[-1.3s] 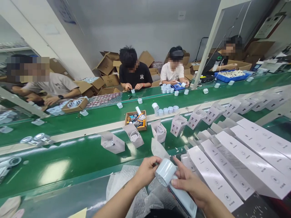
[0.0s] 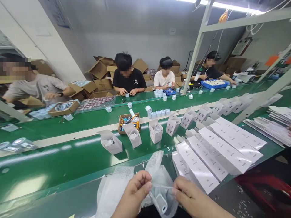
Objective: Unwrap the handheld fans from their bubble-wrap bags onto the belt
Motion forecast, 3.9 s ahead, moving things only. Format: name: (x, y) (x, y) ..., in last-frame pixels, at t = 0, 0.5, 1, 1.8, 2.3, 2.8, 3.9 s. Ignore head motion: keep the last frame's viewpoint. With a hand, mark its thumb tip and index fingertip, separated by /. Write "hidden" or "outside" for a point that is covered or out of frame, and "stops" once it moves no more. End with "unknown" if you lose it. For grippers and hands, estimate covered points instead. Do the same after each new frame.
light blue handheld fan: (159, 197) (143, 174) (125, 161) hidden hidden hidden hidden
bubble-wrap bag: (161, 191) (140, 173) (121, 162) (150, 172) (152, 175) hidden hidden
white fan box: hidden (184, 148) (146, 169) (157, 178) (154, 176) (90, 149) (106, 144)
stack of bubble-wrap bags: (154, 170) (154, 170) (154, 170) (154, 170) (150, 178) (148, 185) (137, 198)
left hand: (150, 184)/(149, 181) (135, 163)/(134, 167) (114, 161)/(113, 159) (143, 173)/(143, 170) (154, 192)/(155, 181) (90, 155)/(91, 155) (117, 198)/(110, 181)
right hand: (170, 190)/(177, 197) (181, 157)/(177, 143) (146, 174)/(144, 157) (157, 191)/(153, 172) (159, 190)/(157, 170) (155, 203)/(145, 177) (140, 190)/(132, 186)

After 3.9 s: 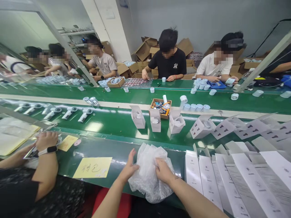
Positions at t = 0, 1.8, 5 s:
stack of bubble-wrap bags: (154, 173) (147, 174) (147, 174)
white fan box: (193, 173) (151, 167) hidden
left hand: (139, 163)/(137, 148) (136, 167)/(137, 164) outside
right hand: (158, 168)/(152, 161) (163, 171)/(166, 159) unknown

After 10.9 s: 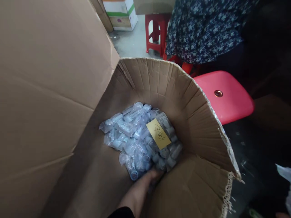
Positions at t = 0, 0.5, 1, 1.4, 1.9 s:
bubble-wrapped fan: (156, 177) (186, 181) hidden hidden hidden

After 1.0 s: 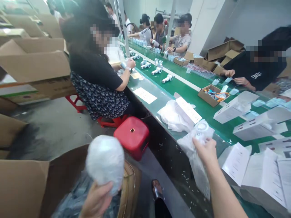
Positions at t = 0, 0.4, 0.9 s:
bubble-wrapped fan: (202, 133) (202, 132) (209, 137)
bubble-wrapped fan: (105, 163) (166, 163) (161, 181)
bubble-wrap bag: (200, 173) (206, 169) outside
left hand: (114, 181)/(114, 161) (163, 192)/(161, 155) (153, 179)/(168, 205)
right hand: (193, 140)/(207, 140) (197, 135)/(198, 134) (168, 181)/(165, 165)

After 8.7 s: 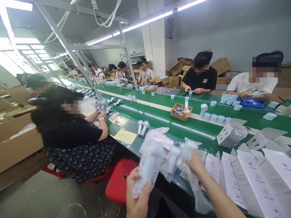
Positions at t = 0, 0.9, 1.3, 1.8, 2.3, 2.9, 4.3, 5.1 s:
bubble-wrapped fan: (148, 165) (176, 135) (182, 136) (187, 138) (189, 136) (186, 109) hidden hidden
bubble-wrap bag: (190, 205) (184, 160) (186, 152) (267, 197) outside (206, 148) (255, 205) (198, 137)
white fan box: hidden hidden hidden (261, 165) (272, 177) (199, 115) (207, 122) hidden
white fan box: hidden hidden hidden hidden hidden hidden (247, 173) (199, 107)
left hand: (144, 181)/(138, 177) (171, 133)/(173, 137) (178, 137)/(181, 139) (185, 145)/(189, 141) (183, 142)/(190, 137) (181, 109)/(183, 110) (206, 127)/(207, 127) (169, 113)/(170, 114)

